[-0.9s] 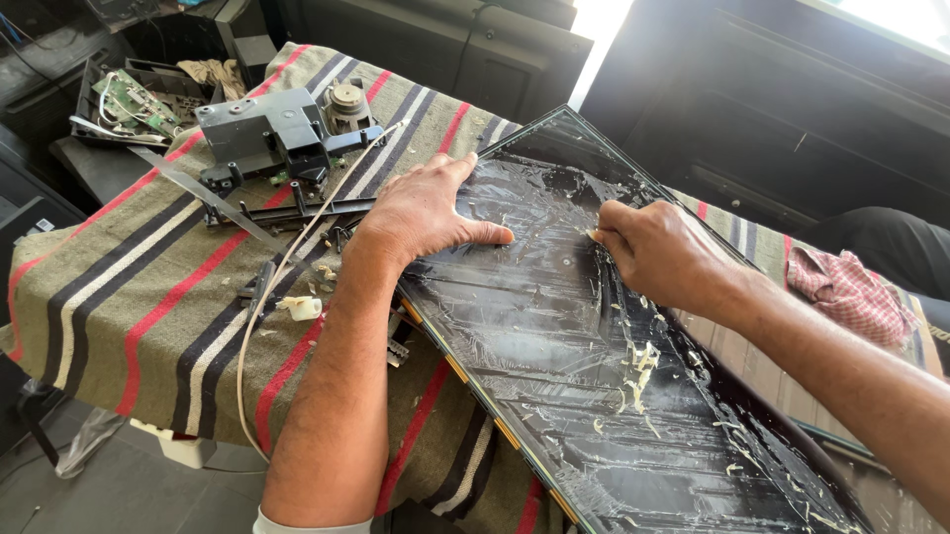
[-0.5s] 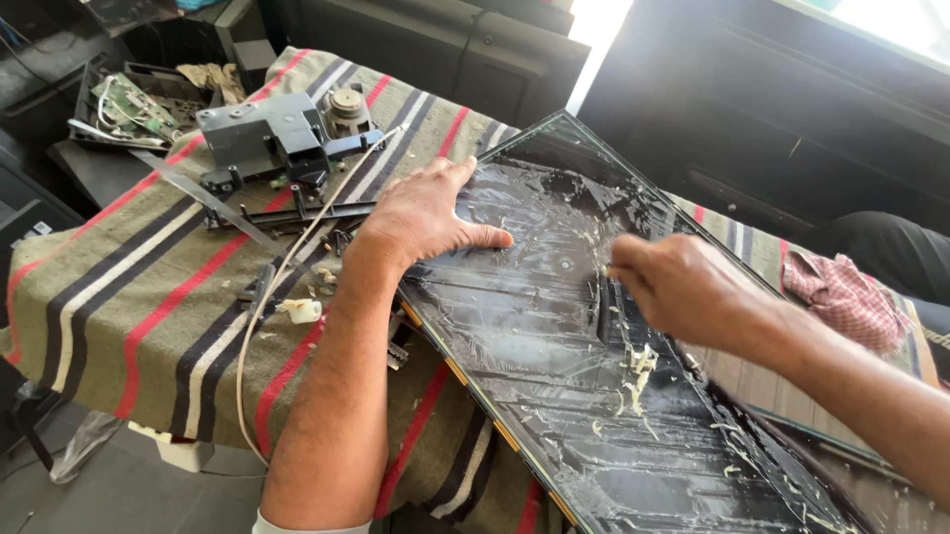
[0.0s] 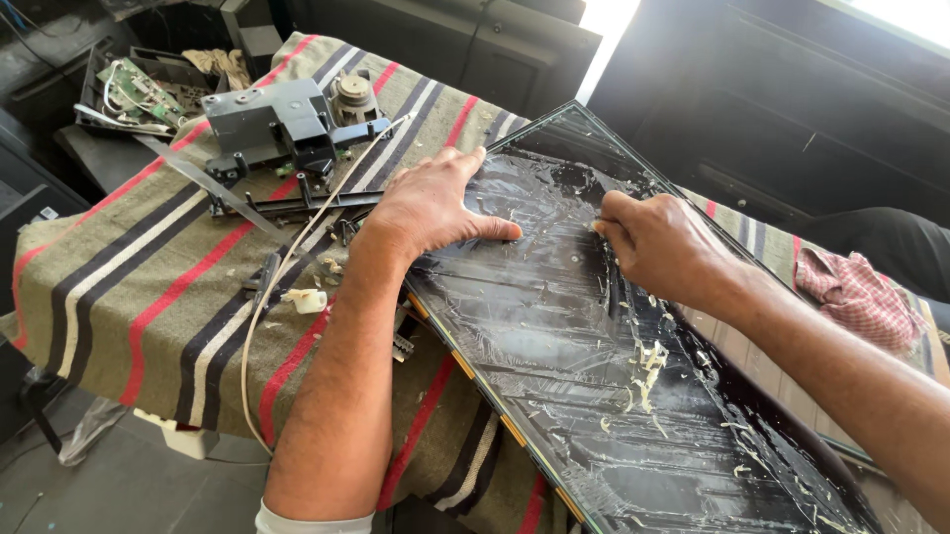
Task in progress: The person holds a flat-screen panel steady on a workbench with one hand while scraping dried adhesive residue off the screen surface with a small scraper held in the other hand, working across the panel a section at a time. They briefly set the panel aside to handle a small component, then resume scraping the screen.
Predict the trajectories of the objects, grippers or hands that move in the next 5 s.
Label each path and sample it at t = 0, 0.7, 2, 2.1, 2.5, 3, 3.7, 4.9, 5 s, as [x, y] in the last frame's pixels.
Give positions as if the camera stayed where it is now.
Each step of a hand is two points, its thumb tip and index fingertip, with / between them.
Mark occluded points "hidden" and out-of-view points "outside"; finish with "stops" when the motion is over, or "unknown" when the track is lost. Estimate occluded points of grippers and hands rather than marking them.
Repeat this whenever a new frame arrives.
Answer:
small scraper blade: [597, 227] [608, 233] [597, 231] [606, 247] [634, 303] [598, 232] [644, 302] [622, 269] [621, 274]
right hand: [597, 225]/[614, 232] [611, 235]/[626, 240] [605, 232]/[619, 237] [614, 243]/[625, 249] [642, 299]/[665, 300] [600, 234]/[618, 239] [649, 299]/[659, 300] [626, 266]/[644, 271] [622, 271]/[642, 276]

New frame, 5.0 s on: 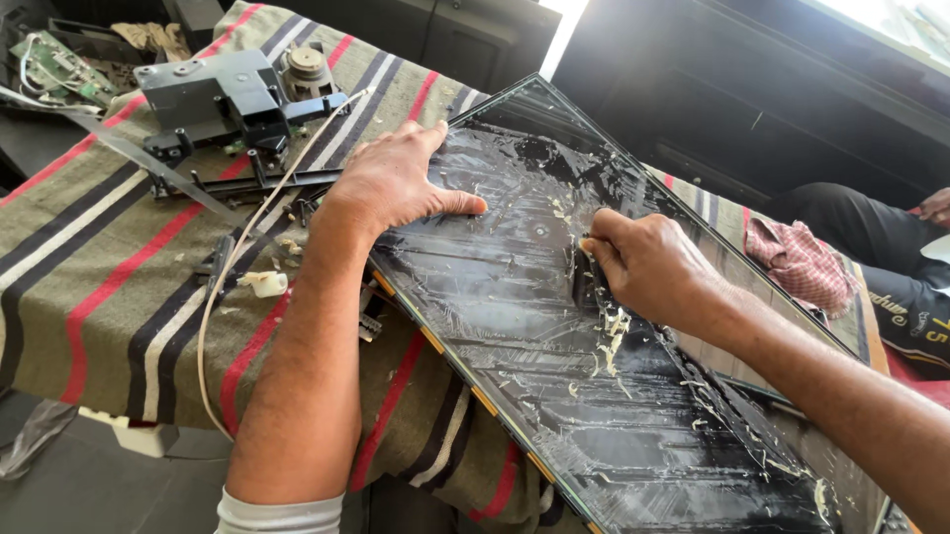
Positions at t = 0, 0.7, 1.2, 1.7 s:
small scraper blade: [583, 245] [604, 314] [584, 249] [600, 292]
right hand: [584, 242]/[603, 247] [610, 307]/[628, 308] [583, 249]/[603, 253] [600, 292]/[622, 295]

